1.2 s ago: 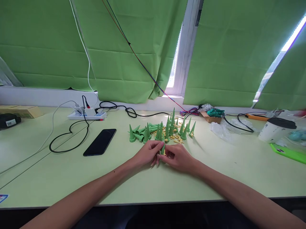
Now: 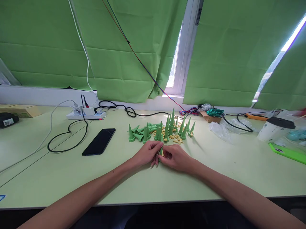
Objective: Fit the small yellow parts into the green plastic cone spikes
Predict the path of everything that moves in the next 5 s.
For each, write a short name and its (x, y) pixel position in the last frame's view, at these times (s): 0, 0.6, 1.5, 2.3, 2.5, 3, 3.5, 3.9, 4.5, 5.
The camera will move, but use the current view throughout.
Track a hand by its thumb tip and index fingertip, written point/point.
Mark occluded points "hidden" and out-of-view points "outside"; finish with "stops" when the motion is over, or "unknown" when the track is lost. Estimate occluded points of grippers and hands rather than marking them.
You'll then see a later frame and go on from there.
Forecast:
green plastic cone spike: (161, 146) (161, 146) (161, 142) (158, 140) stops
left hand: (166, 143)/(162, 155) (166, 142)/(162, 153) (165, 143)/(162, 147) (160, 142)/(156, 145) (160, 143)/(156, 145) (159, 138)/(154, 139) (163, 147)/(161, 160) (165, 152)/(162, 162) (168, 157)/(166, 162) (169, 158)/(166, 162)
right hand: (161, 157)/(169, 158) (157, 158)/(170, 159) (163, 146)/(176, 152) (176, 138)/(173, 136) (175, 139)/(173, 136) (175, 140)/(173, 137) (175, 140)/(173, 138) (175, 140)/(173, 138) (174, 140)/(172, 139) (173, 138)/(172, 138)

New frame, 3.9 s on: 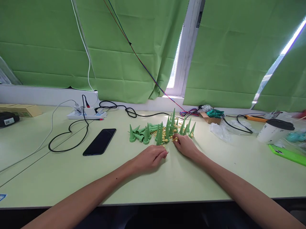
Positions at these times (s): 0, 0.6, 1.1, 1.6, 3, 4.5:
left hand: (166, 153)/(163, 162) (169, 158)/(167, 162) (169, 159)/(167, 163) (167, 152)/(166, 156) (160, 139)/(159, 143) (162, 145)/(162, 145)
right hand: (176, 141)/(173, 139) (175, 141)/(173, 140) (174, 139)/(173, 139) (170, 138)/(174, 146) (170, 139)/(169, 142) (170, 138)/(170, 142)

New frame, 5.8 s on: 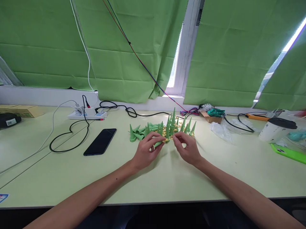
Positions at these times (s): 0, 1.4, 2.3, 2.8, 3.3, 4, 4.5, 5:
small yellow part: (172, 137) (166, 142) (166, 142) (166, 143) (166, 143) (166, 143) (166, 145) (166, 147)
left hand: (162, 144)/(167, 141) (163, 144)/(167, 142) (163, 144)/(165, 146) (163, 145)/(165, 148) (163, 146)/(164, 148) (164, 145)/(166, 145) (166, 148)/(167, 147) (167, 150)/(168, 149)
right hand: (175, 138)/(174, 141) (169, 142)/(167, 142) (167, 143)/(166, 143) (167, 143)/(167, 145) (167, 143)/(166, 146) (168, 143)/(166, 146) (168, 142)/(176, 151) (167, 143)/(175, 155)

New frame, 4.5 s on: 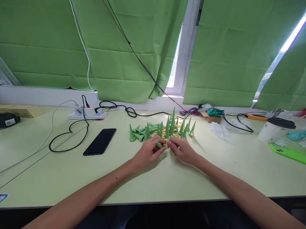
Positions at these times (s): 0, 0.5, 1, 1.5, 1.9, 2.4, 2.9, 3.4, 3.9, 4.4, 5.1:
right hand: (168, 142)/(175, 150) (166, 143)/(174, 154) (167, 142)/(171, 149) (167, 143)/(173, 150) (167, 142)/(173, 152) (166, 143)/(167, 147) (167, 143)/(174, 150) (166, 142)/(174, 151) (167, 143)/(170, 148) (167, 142)/(175, 150) (167, 143)/(173, 150)

